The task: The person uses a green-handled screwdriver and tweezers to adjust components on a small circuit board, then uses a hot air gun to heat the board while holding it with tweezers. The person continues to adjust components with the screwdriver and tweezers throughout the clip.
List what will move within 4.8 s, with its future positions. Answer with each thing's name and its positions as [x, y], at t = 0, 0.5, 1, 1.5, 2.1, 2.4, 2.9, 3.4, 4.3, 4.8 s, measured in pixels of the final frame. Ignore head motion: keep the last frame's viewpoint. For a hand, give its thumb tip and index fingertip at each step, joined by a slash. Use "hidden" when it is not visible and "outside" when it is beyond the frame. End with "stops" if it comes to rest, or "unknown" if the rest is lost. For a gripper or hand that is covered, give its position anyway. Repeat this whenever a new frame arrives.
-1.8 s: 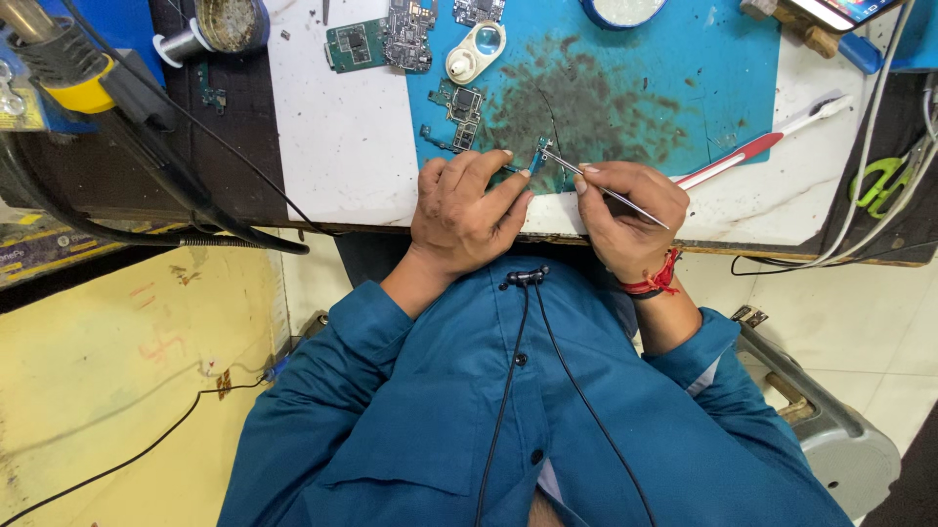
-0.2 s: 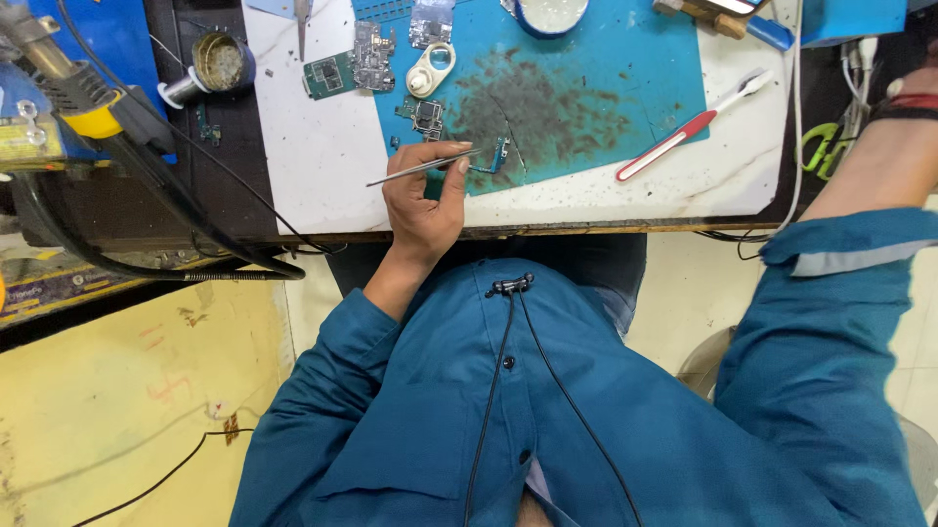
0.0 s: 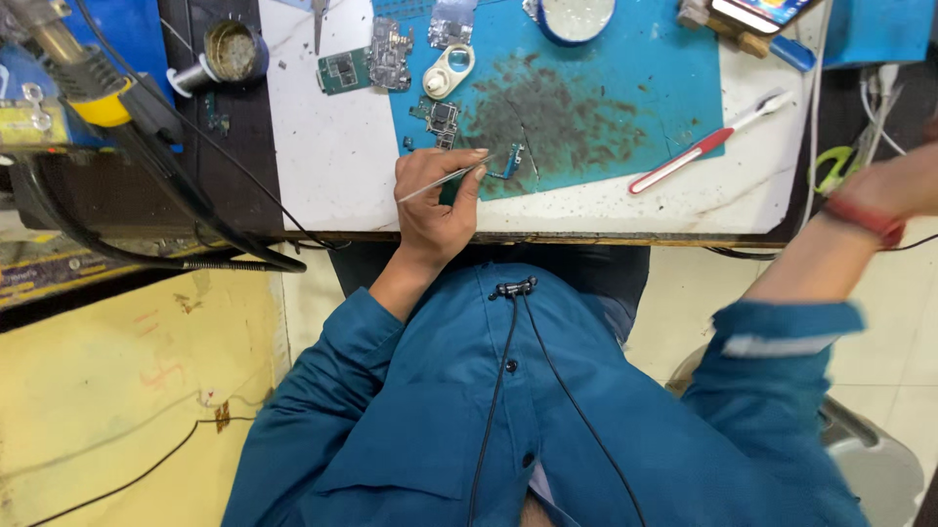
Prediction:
right hand: outside [562, 199]/[573, 194] [556, 201]/[570, 200] stops

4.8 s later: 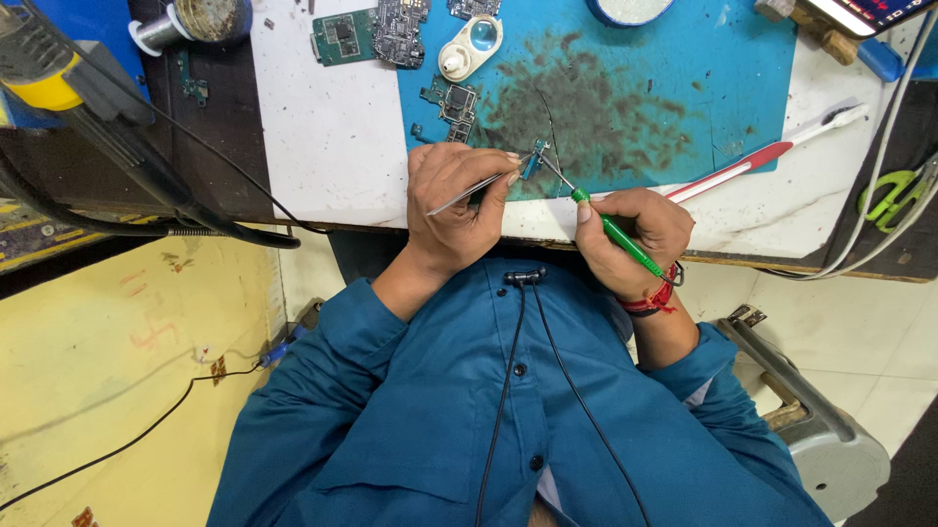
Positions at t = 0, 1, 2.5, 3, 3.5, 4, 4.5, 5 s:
green-handled soldering tool: [608, 225] [608, 225] [617, 209] stops
right hand: [584, 204]/[599, 206] [589, 206]/[603, 206] [589, 189]/[601, 180] [592, 196]/[607, 194] stops

